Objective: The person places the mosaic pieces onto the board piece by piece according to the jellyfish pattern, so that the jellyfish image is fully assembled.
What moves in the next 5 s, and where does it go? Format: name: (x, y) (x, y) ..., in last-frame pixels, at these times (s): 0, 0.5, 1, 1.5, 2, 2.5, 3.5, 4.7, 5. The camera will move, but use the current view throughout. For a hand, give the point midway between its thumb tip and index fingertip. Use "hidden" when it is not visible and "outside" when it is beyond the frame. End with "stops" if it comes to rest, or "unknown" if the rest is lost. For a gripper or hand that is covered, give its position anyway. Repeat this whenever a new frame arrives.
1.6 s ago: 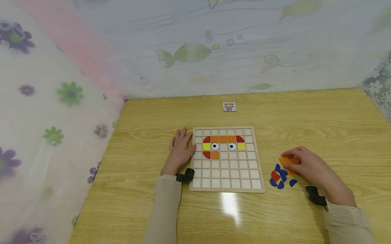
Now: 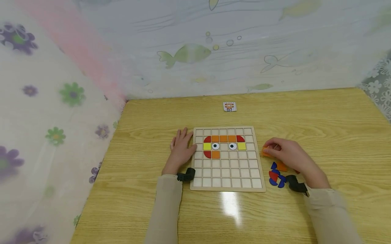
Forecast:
orange square tile: (266, 153) (244, 149) (229, 152) (224, 154) stops
orange square tile: (285, 157) (285, 157) (285, 157) (285, 157) (285, 157) (285, 157) (285, 157) (282, 146) (276, 142)
right hand: (261, 150) (240, 147) (227, 150) (223, 153) (226, 150) (253, 147) (284, 152) (278, 145) (271, 140)

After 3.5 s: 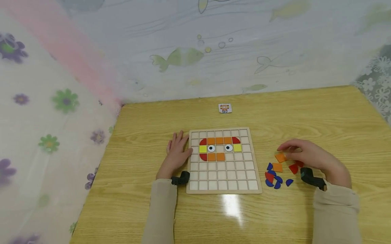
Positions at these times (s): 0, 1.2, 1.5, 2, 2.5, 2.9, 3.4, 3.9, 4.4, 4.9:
orange square tile: (281, 157) (277, 146) (271, 143) (250, 147) (233, 153) (231, 155) stops
right hand: (279, 153) (273, 146) (266, 141) (245, 145) (230, 151) (228, 154) (227, 155) (227, 154) (240, 148) (264, 148)

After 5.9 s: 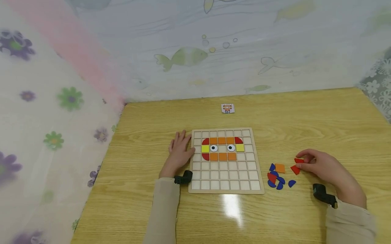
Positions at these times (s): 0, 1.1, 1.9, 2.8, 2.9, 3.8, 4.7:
red quarter-circle tile: (299, 161) (287, 151) hidden (247, 152) (244, 153) (240, 156) (240, 156)
right hand: (294, 161) (282, 153) (283, 149) (244, 151) (242, 152) stops

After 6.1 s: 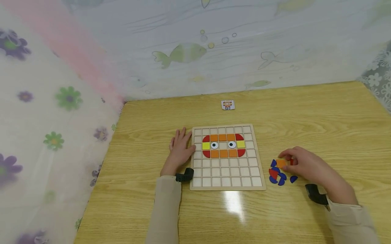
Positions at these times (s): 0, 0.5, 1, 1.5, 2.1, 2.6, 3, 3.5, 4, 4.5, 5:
orange square tile: (282, 163) (280, 161) (274, 154) (258, 145) (236, 153) (224, 160) stops
right hand: (278, 163) (276, 161) (269, 151) (254, 145) (234, 151) (222, 158) (222, 160) (221, 159) (237, 153) (262, 147) (278, 152)

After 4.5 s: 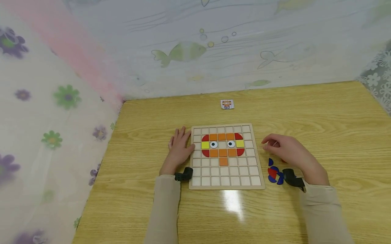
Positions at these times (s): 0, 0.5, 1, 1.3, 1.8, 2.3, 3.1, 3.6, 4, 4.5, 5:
red quarter-circle tile: (286, 159) (286, 159) (284, 154) (282, 152) (281, 149) (265, 146) (233, 154) (218, 159) (215, 160) stops
right hand: (261, 146) (277, 152) (279, 156) (277, 154) (273, 151) (260, 148) (230, 154) (216, 156) (213, 159) stops

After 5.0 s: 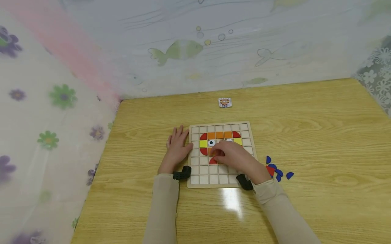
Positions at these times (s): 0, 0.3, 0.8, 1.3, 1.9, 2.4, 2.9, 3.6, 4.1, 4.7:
red quarter-circle tile: (270, 171) (270, 171) (270, 171) (270, 171) (270, 171) (270, 170) (271, 167) (270, 160) (250, 155) (231, 157)
right hand: (211, 156) (218, 152) (232, 150) (248, 153) (263, 167) (267, 171) (267, 168) (263, 163) (244, 159) (226, 157)

